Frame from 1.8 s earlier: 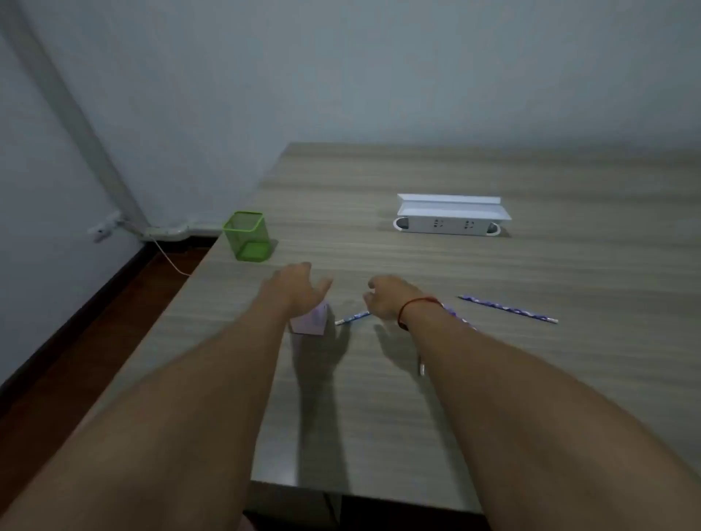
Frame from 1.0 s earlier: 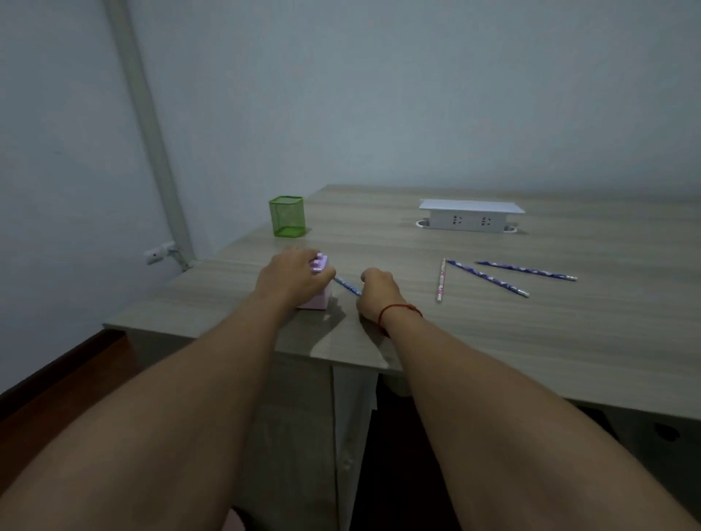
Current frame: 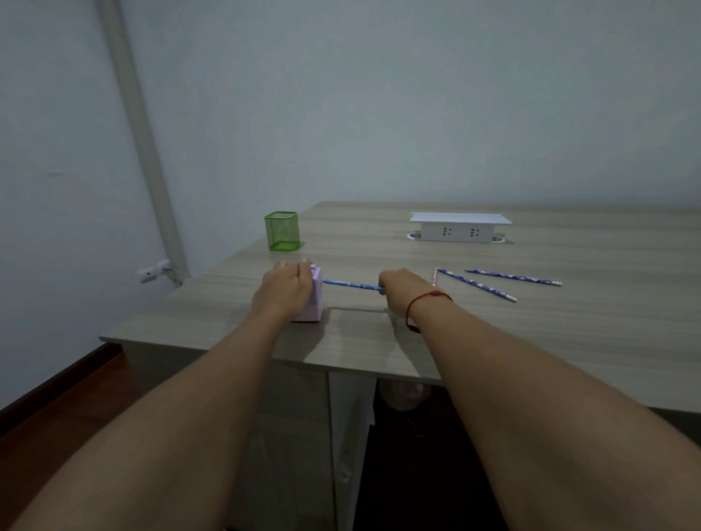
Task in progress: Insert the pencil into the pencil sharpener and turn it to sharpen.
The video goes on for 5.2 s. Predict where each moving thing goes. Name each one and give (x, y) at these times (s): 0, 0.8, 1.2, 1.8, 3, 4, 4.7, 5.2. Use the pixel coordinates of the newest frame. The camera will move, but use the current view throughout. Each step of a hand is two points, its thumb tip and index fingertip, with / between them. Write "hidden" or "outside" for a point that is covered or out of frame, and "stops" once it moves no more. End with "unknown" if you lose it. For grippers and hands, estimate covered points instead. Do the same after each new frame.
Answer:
light blue patterned pencil: (367, 286) (357, 286) (345, 284) (344, 284) (373, 282) (374, 278) (370, 273) (375, 271)
left hand: (299, 258)/(307, 270) (303, 261)/(304, 276) (304, 261)/(305, 283) (274, 276)/(285, 285) (281, 276)/(277, 283) (287, 294)/(277, 302) (294, 314)/(291, 315) (288, 274)/(285, 279)
right hand: (391, 290)/(385, 288) (369, 284)/(366, 288) (358, 282)/(350, 286) (362, 280)/(336, 260) (298, 299)/(304, 271) (308, 314)/(306, 275) (302, 315)/(304, 273) (304, 298)/(308, 264)

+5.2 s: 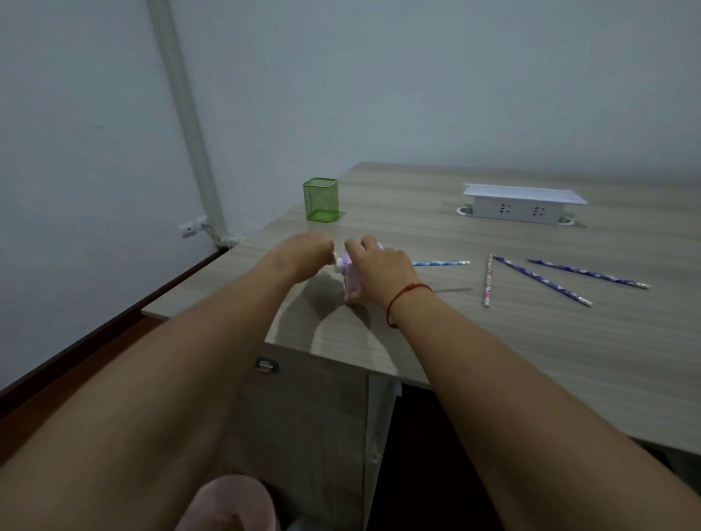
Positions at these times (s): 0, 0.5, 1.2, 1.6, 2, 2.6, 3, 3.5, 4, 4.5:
left hand: (329, 257)/(325, 261) (326, 262)/(321, 266) (333, 281)/(324, 285) (337, 297)/(337, 296) (330, 254)/(324, 257) (334, 280)/(320, 285) (334, 288)/(335, 287) (334, 243)/(324, 249) (335, 276)/(322, 282) (337, 281)/(332, 285)

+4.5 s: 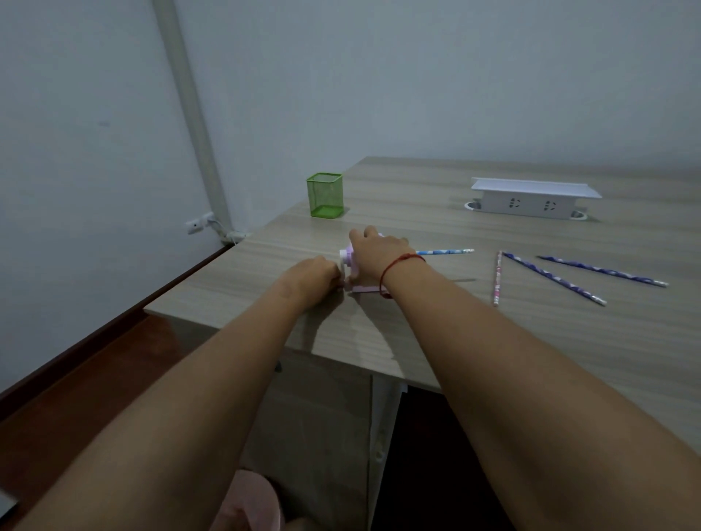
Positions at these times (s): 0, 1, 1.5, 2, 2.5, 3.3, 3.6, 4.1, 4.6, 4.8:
pink crank pencil sharpener: (353, 262) (354, 256) (351, 257) (353, 256) (352, 252) (353, 255) (354, 254) (353, 249) stops
left hand: (341, 278)/(336, 282) (336, 245)/(327, 250) (341, 268)/(334, 272) (338, 266)/(334, 266) (341, 227)/(334, 227) (344, 267)/(332, 270) (343, 281)/(342, 283) (330, 247)/(327, 254) (343, 239)/(331, 247) (341, 274)/(338, 280)
right hand: (349, 280)/(355, 243) (349, 276)/(359, 244) (351, 273)/(360, 239) (350, 272)/(358, 241) (351, 264)/(359, 234) stops

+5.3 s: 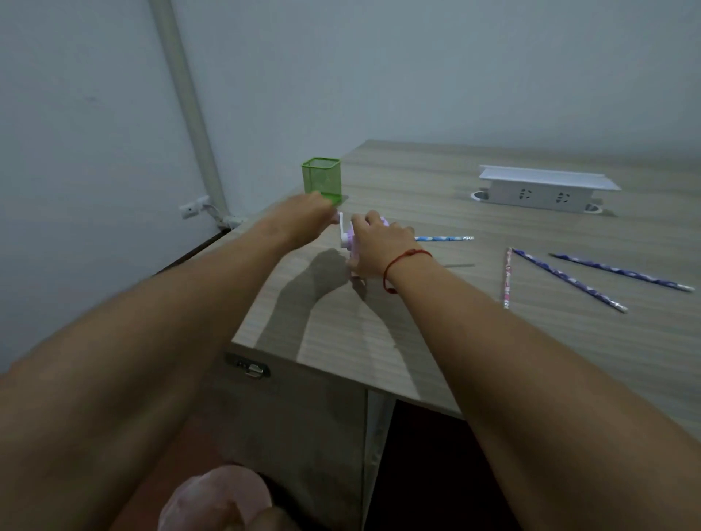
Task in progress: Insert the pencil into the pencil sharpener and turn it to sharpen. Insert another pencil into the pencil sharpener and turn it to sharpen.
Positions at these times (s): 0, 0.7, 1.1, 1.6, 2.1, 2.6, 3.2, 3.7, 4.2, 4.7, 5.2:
pink crank pencil sharpener: (352, 240) (354, 239) (352, 237) (353, 238) (363, 262) (369, 266) (375, 267) (376, 269) (385, 270) stops
light blue patterned pencil: (432, 239) (430, 233) (431, 236) (432, 235) (460, 253) (464, 257) (413, 262) (450, 248) (478, 317) (481, 309) (481, 309)
pink patterned pencil: (507, 277) (507, 277) (507, 277) (507, 277) (507, 277) (507, 277) (507, 277) (507, 277) (507, 277) (491, 267) (475, 258)
left hand: (335, 218)/(328, 222) (338, 264)/(337, 266) (339, 212)/(330, 218) (340, 263)/(340, 267) (337, 280)/(337, 288) (364, 225)/(364, 248) (369, 233)/(373, 245) (365, 233)/(368, 250) (371, 233)/(372, 244) (372, 232)/(378, 239) (375, 235)/(379, 251)
right hand: (350, 257)/(358, 224) (351, 252)/(357, 224) (352, 247)/(360, 221) (351, 252)/(363, 219) (374, 279)/(373, 222) (409, 247)/(393, 241) (426, 240)/(417, 239) (469, 245)/(465, 237) (471, 272)/(469, 265) (509, 279)/(505, 271) (511, 265)/(492, 259)

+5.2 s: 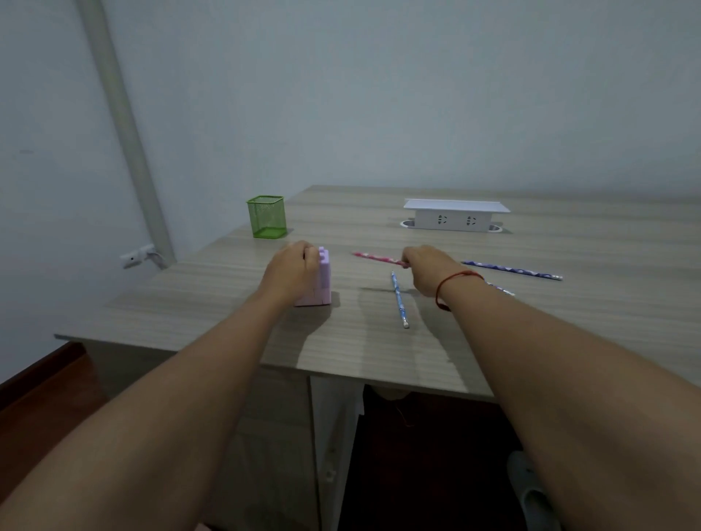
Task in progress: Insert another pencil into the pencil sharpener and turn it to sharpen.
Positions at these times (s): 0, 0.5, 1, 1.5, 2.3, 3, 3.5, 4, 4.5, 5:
pink crank pencil sharpener: (319, 279) (317, 284) (317, 284) (318, 284) (310, 282) (293, 283) (292, 276) (287, 277) (294, 277) (288, 273)
pink patterned pencil: (392, 261) (374, 269) (372, 274) (359, 271) (335, 271) (367, 268) stops
left hand: (309, 248)/(314, 262) (307, 250)/(312, 267) (307, 250)/(311, 267) (308, 249)/(310, 265) (298, 242)/(305, 247) (278, 299)/(277, 308) (274, 276)/(270, 279) (274, 293)/(273, 294) (277, 274)/(273, 275) (275, 272)/(266, 282)
right hand: (422, 265)/(409, 263) (406, 265)/(389, 264) (403, 272)/(390, 268) (372, 270)/(371, 272) (332, 287)/(325, 257) (283, 303)/(294, 261) (289, 295)/(293, 262) (283, 299)/(293, 259) stops

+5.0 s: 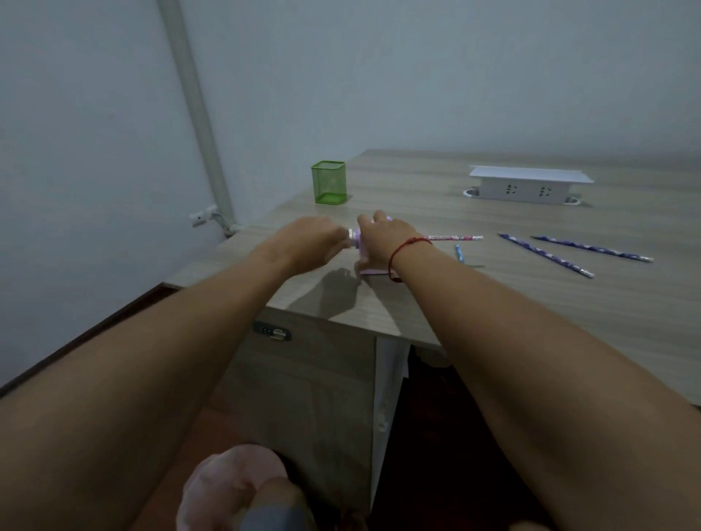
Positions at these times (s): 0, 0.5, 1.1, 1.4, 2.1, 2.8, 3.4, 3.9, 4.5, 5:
left hand: (349, 240)/(339, 248) (349, 248)/(345, 248) (344, 267)/(343, 267) (340, 240)/(338, 239) (351, 254)/(341, 256) (356, 214)/(347, 215) (348, 268)/(345, 269) (351, 208)/(340, 212) (351, 259)/(349, 261) (354, 220)/(343, 223)
right hand: (356, 265)/(362, 223) (362, 270)/(362, 229) (356, 261)/(366, 227) (358, 259)/(365, 224) (357, 257)/(364, 222) (363, 252)/(370, 218) (362, 256)/(365, 217) (361, 248)/(366, 216) (364, 249)/(367, 213) (366, 247)/(372, 211)

